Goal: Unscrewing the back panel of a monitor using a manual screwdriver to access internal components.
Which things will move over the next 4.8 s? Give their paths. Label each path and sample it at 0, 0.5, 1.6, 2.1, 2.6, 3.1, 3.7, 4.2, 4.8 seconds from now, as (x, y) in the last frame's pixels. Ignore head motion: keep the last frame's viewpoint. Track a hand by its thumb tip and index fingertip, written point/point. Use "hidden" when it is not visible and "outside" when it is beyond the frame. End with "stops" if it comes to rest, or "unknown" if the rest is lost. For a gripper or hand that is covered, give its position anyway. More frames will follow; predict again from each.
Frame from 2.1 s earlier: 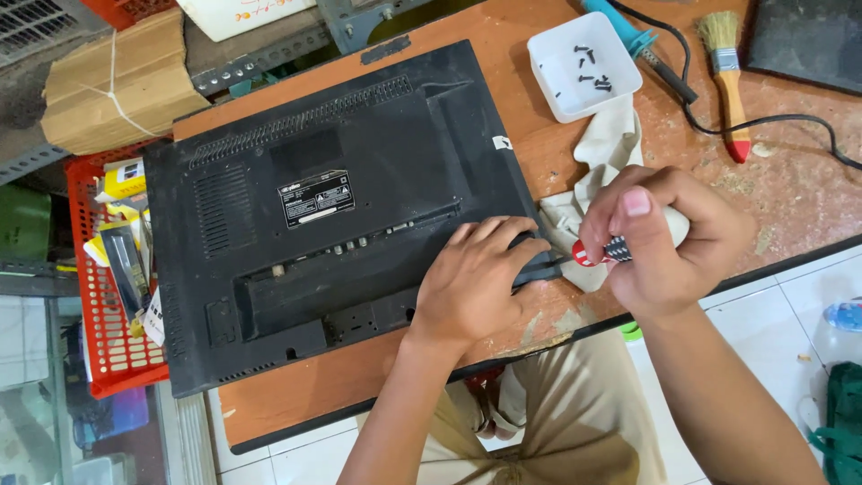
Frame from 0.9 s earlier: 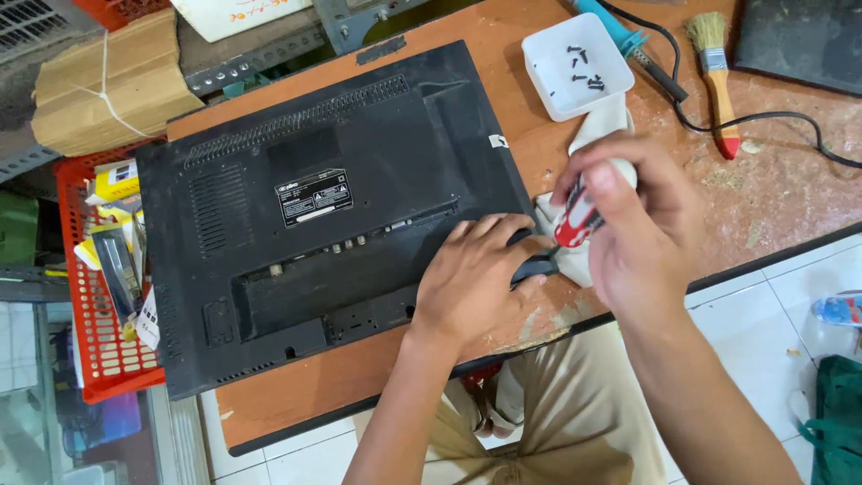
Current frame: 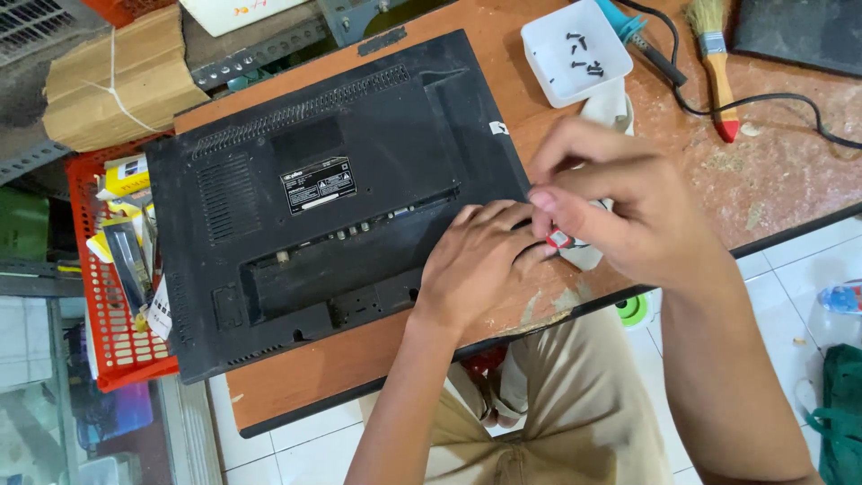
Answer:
red and white screwdriver: (563, 232) (581, 218) (573, 186) (566, 210) (552, 205) (548, 196) (557, 199) (558, 185) (543, 204)
left hand: (545, 254)/(545, 238) (530, 243)/(539, 231) (588, 217)/(565, 187) (585, 237)/(571, 214) (566, 237)/(557, 220) (544, 234)/(534, 209) (568, 235)/(565, 194) (577, 221)/(556, 178) (563, 229)/(565, 190)
right hand: (534, 194)/(544, 233) (527, 228)/(603, 216) (576, 187)/(568, 140) (588, 203)/(557, 180) (556, 212)/(538, 190) (520, 239)/(524, 184) (554, 201)/(531, 170) (553, 201)/(530, 164) (542, 202)/(531, 172)

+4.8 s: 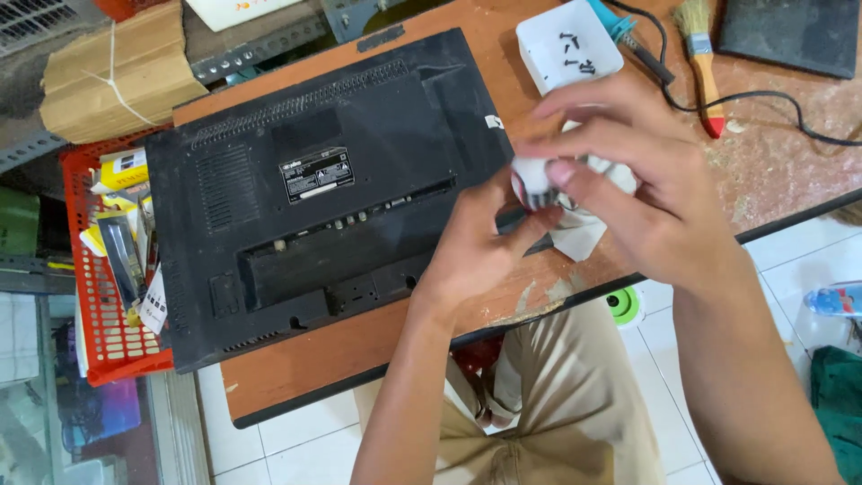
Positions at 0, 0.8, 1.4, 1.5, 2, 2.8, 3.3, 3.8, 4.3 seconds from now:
red and white screwdriver: (536, 186) (548, 185) (546, 187) (552, 177) (502, 164) (377, 158) (484, 6) outside (510, 20)
small black screw: hidden hidden hidden hidden (549, 220) (591, 62) hidden hidden hidden
left hand: (555, 213)/(558, 176) (543, 214)/(543, 186) (553, 212)/(552, 188) (547, 214)/(537, 193) (535, 180)/(515, 146) (409, 159)/(383, 137) (513, 50)/(492, 19) (489, 147)/(497, 117) (491, 146)/(491, 102)
right hand: (535, 179)/(525, 151) (516, 214)/(523, 152) (544, 190)/(535, 152) (524, 202)/(536, 147) (562, 228)/(553, 207) (599, 67)/(589, 56) (489, 2)/outside outside (510, 34)/(499, 31)

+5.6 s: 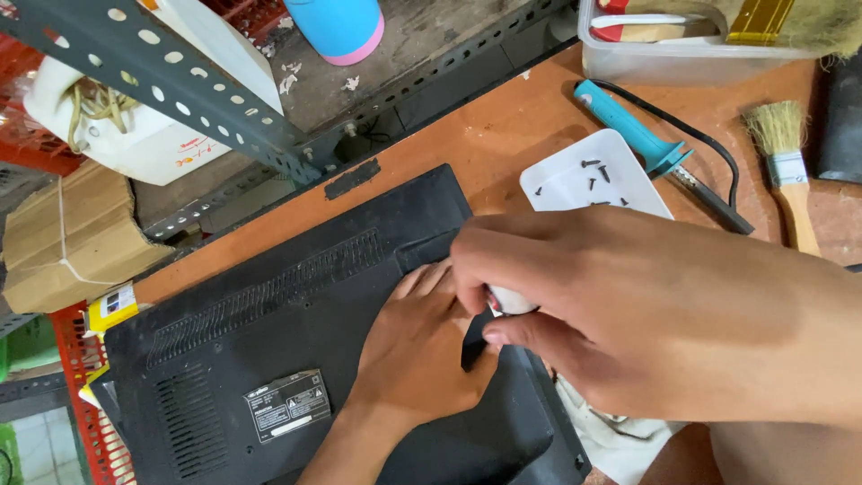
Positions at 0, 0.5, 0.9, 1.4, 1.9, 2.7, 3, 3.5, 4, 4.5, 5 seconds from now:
red and white screwdriver: (506, 300) (546, 280) (580, 188) (560, 197) (614, 211) (527, 202) (516, 217) (501, 253) (485, 274) (453, 222) (516, 215)
black monitor: (334, 397) (334, 397) (334, 397) (344, 389) (358, 440) stops
left hand: (497, 341)/(495, 294) (499, 340)/(494, 276) (466, 300)/(447, 255) (413, 242)/(365, 202) (459, 314)/(405, 258) (474, 330)/(413, 263) (475, 334)/(411, 264) (476, 334)/(413, 267) (472, 326)/(409, 264) (483, 328)/(449, 259) (516, 257)/(517, 253)
right hand: (513, 329)/(509, 319) (524, 270)/(527, 267) (544, 201)/(549, 203) (537, 218)/(541, 198) (584, 230)/(588, 210) (525, 217)/(525, 213) (511, 235)/(513, 233) (489, 252)/(489, 276) (470, 294)/(479, 303) (424, 241)/(482, 223) (528, 234)/(485, 186)

